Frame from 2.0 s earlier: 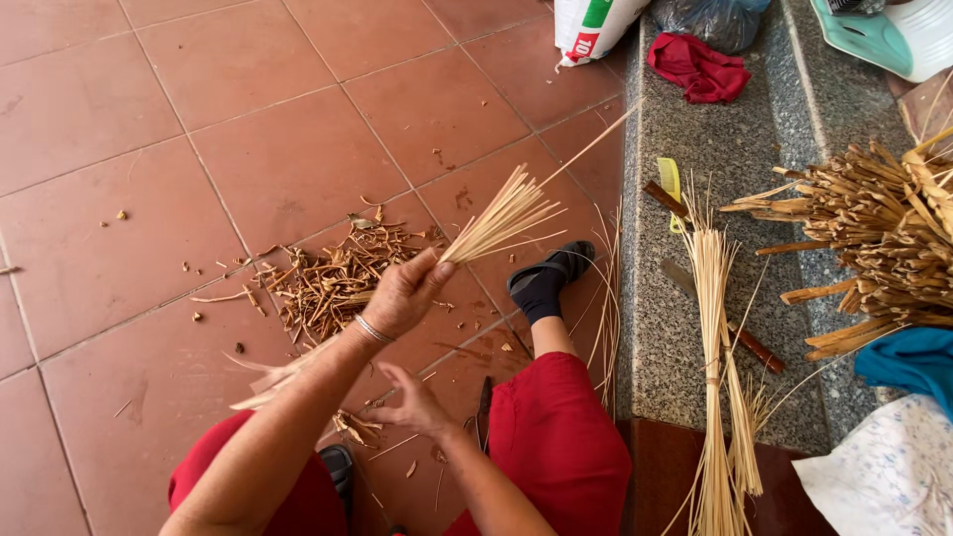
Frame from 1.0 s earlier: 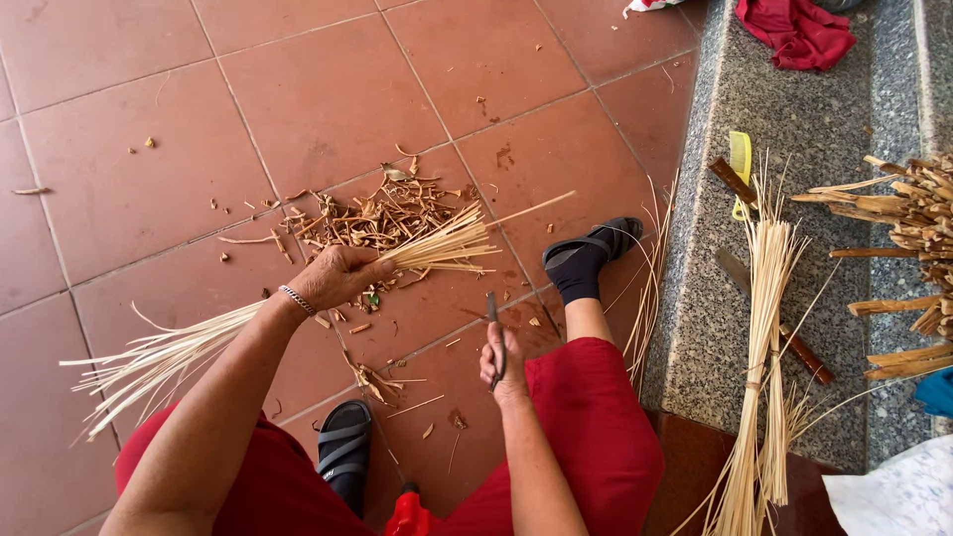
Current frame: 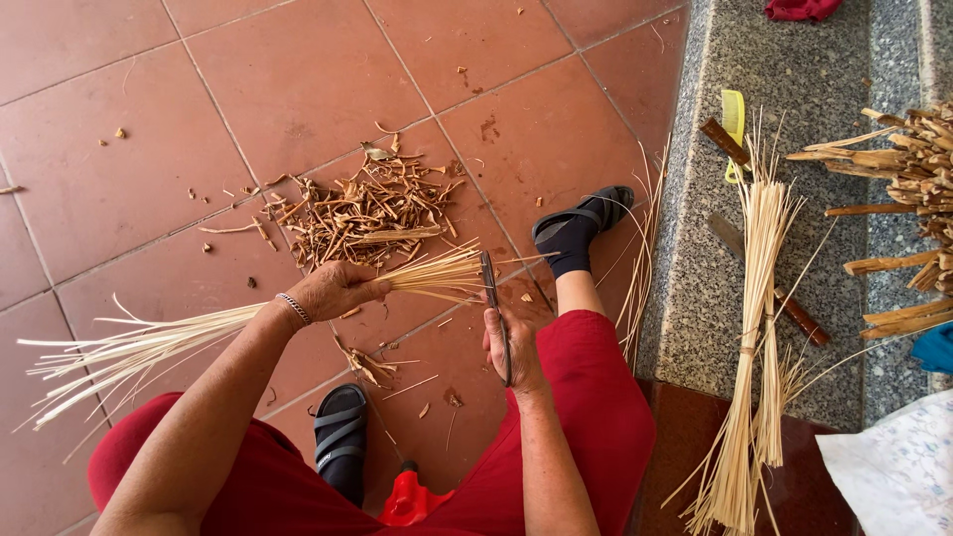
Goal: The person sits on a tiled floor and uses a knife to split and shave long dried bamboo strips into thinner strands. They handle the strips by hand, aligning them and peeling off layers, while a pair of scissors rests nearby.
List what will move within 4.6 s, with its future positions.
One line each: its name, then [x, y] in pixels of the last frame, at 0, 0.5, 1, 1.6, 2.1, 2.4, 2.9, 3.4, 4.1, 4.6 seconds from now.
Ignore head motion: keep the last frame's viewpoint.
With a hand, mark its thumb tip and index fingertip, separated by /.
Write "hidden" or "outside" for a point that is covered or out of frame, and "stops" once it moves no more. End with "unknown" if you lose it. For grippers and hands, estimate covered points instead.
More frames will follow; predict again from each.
loose bundle of thin bamboo strips: [283, 307] [358, 273] [407, 284] [426, 301] [425, 306] [424, 308] [422, 304] [406, 311] [386, 319] [393, 314]
black metal scissors: [497, 316] [486, 340] [491, 370] [532, 364] [518, 334] [516, 334] [533, 331] [475, 338] [481, 331] [512, 337]
left hand: [398, 284]/[390, 296] [400, 247]/[404, 266] [430, 267]/[447, 246] [446, 293]/[457, 263] [443, 303]/[451, 274] [444, 305]/[449, 278] [446, 300]/[449, 270] [452, 291]/[457, 255] [454, 301]/[460, 267] [461, 280]/[461, 257]
right hand: [486, 305]/[479, 288] [459, 336]/[484, 319] [478, 369]/[497, 353] [578, 426]/[509, 347] [563, 359]/[494, 328] [561, 355]/[492, 327] [565, 354]/[509, 332] [489, 341]/[444, 353] [497, 332]/[447, 350] [539, 360]/[476, 338]

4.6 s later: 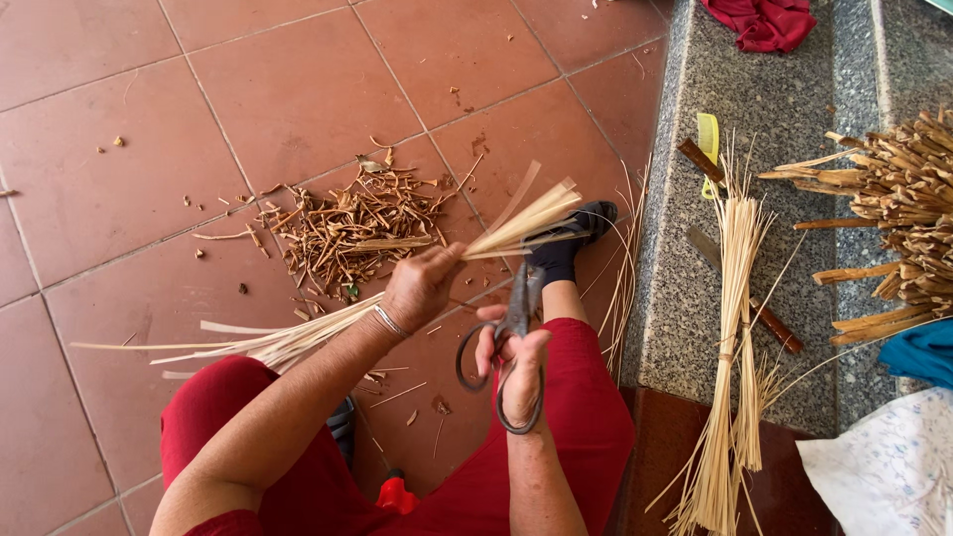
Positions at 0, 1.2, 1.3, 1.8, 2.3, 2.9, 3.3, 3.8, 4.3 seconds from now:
loose bundle of thin bamboo strips: [402, 293] [416, 237] [404, 245] [457, 302] [571, 289] [416, 222] [303, 181] [380, 201] [402, 234]
black metal scissors: [514, 335] [475, 375] [446, 360] stops
left hand: [470, 261]/[471, 238] [421, 204]/[426, 200] [405, 199]/[413, 194] [457, 244]/[457, 230] [518, 292]/[498, 261] [431, 263]/[446, 274] [370, 255]/[378, 252] [375, 271]/[384, 273] [385, 308]/[385, 315]
right hand: [551, 333]/[486, 316] [486, 338]/[498, 344] [502, 330]/[524, 319] [477, 385]/[471, 388] [508, 338]/[509, 324] [403, 260]/[411, 252] [327, 224]/[331, 221] [387, 225]/[405, 225] [707, 256]/[730, 265]

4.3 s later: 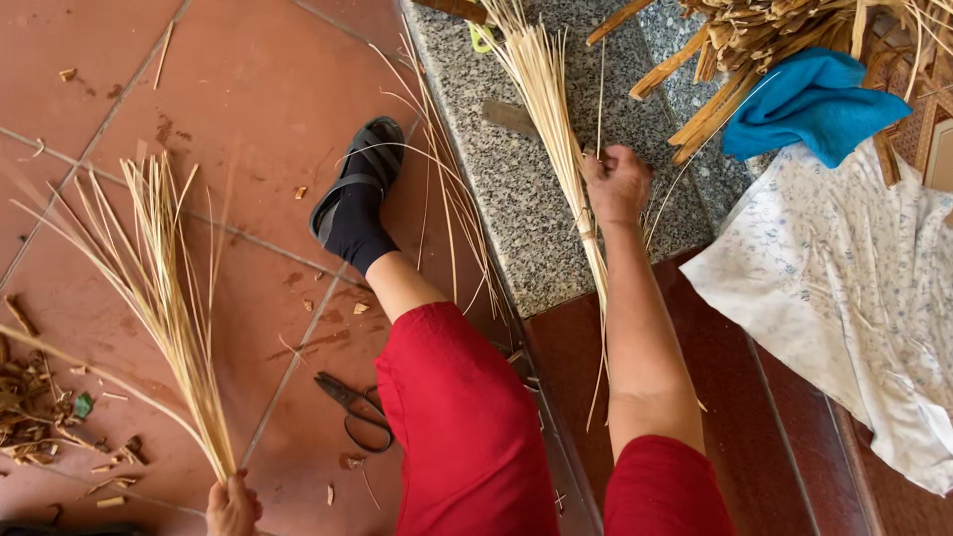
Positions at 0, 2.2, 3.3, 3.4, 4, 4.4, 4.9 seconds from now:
loose bundle of thin bamboo strips: [182, 335] hidden [217, 373] [218, 371] [201, 367] stops
wooden-handled knife with silver collar: [479, 15] [483, 19] [411, 255] [380, 289] [359, 368] outside [327, 489]
right hand: [565, 134]/[596, 127] outside [349, 426]/[309, 417] [310, 424]/[283, 420] outside outside outside

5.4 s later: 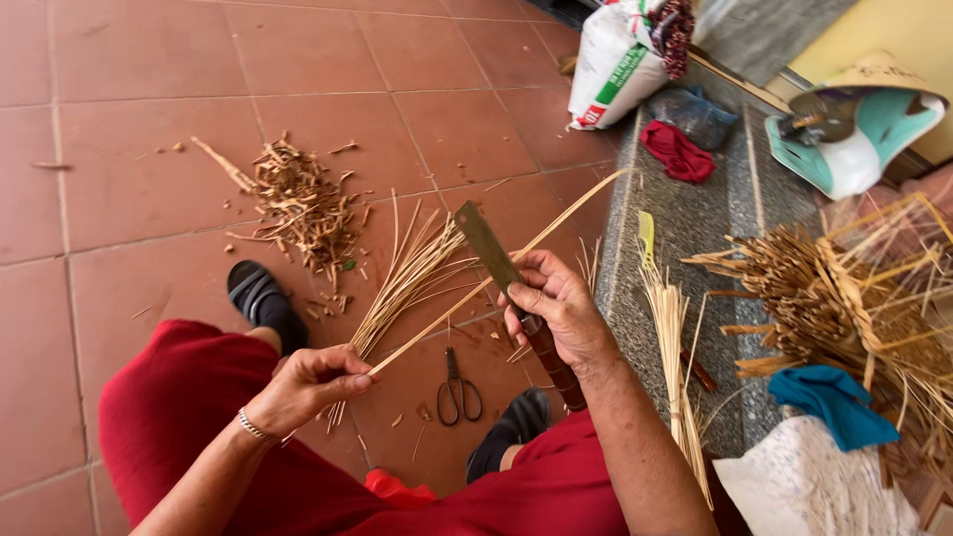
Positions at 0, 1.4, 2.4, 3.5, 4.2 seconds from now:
wooden-handled knife with silver collar: [521, 305] [538, 281] [502, 291] [496, 290] [477, 301]
single long bamboo strip: [491, 280] [506, 271] [479, 250] [473, 249] [538, 212]
left hand: [366, 381]/[370, 384] [436, 312]/[437, 310] [454, 281]/[451, 278] [436, 258]/[440, 247] [441, 288]/[442, 291]
right hand: [515, 285]/[512, 266] [539, 267]/[538, 255] [501, 273]/[484, 258] [493, 266]/[482, 262] [470, 286]/[461, 277]

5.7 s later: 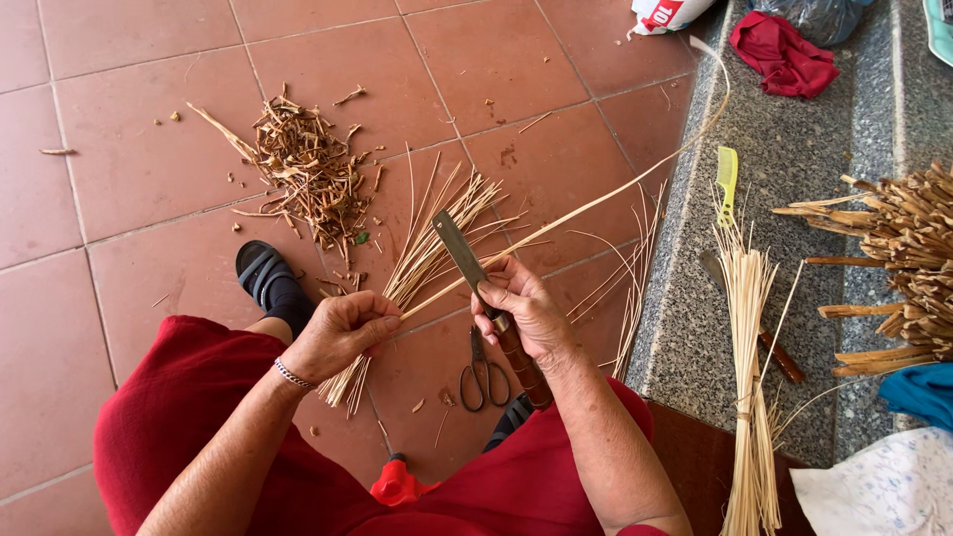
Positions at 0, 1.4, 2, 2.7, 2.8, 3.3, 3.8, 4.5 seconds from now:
wooden-handled knife with silver collar: [491, 307] [514, 304] [582, 293] [647, 300] [608, 298] [483, 317] [487, 314] [504, 309]
single long bamboo strip: [573, 216] [479, 285] [466, 300] [347, 168] [328, 191] [418, 267] [423, 272] [426, 308]
left hand: [394, 322]/[398, 323] [421, 329]/[425, 325] [388, 338]/[392, 336] [342, 261]/[346, 258] [354, 247]/[357, 236] [403, 271]/[418, 259] [423, 283]/[420, 257] [438, 308]/[439, 307]
right hand: [485, 285]/[483, 274] [508, 281]/[509, 269] [584, 267]/[585, 258] [662, 273]/[663, 266] [618, 275]/[613, 260] [482, 292]/[471, 261] [483, 292]/[475, 266] [502, 289]/[500, 280]

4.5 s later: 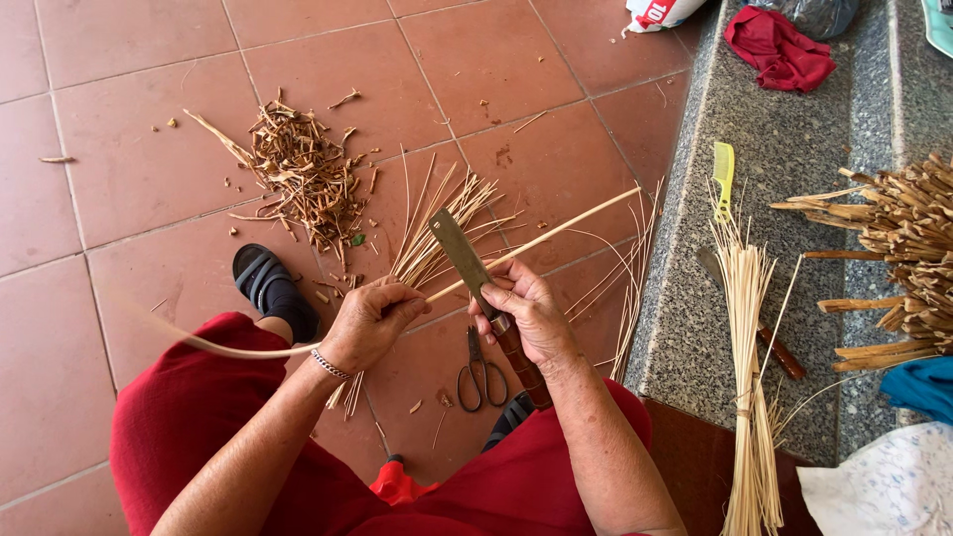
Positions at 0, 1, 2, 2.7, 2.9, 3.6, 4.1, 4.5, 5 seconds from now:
wooden-handled knife with silver collar: [490, 307] [532, 294] [507, 315] [461, 346] [482, 333] [526, 306] [553, 297] [624, 260] [545, 219]
single long bamboo strip: [410, 307] [377, 337] [411, 316] [553, 248] [542, 240] [555, 237] [539, 260] [329, 203] [94, 207]
left hand: [422, 307]/[424, 305] [415, 325]/[418, 324] [428, 310]/[428, 304] [425, 319]/[430, 316] [426, 327]/[426, 325] [411, 333]/[413, 332] [393, 335]/[396, 330] [240, 247]/[234, 245] [88, 291]/[80, 299]
right hand: [488, 286]/[485, 277] [534, 267]/[533, 258] [505, 291]/[500, 273] [456, 322]/[449, 308] [476, 310]/[468, 296] [525, 281]/[520, 263] [556, 274]/[549, 255] [640, 232]/[633, 223] [550, 190]/[546, 184]

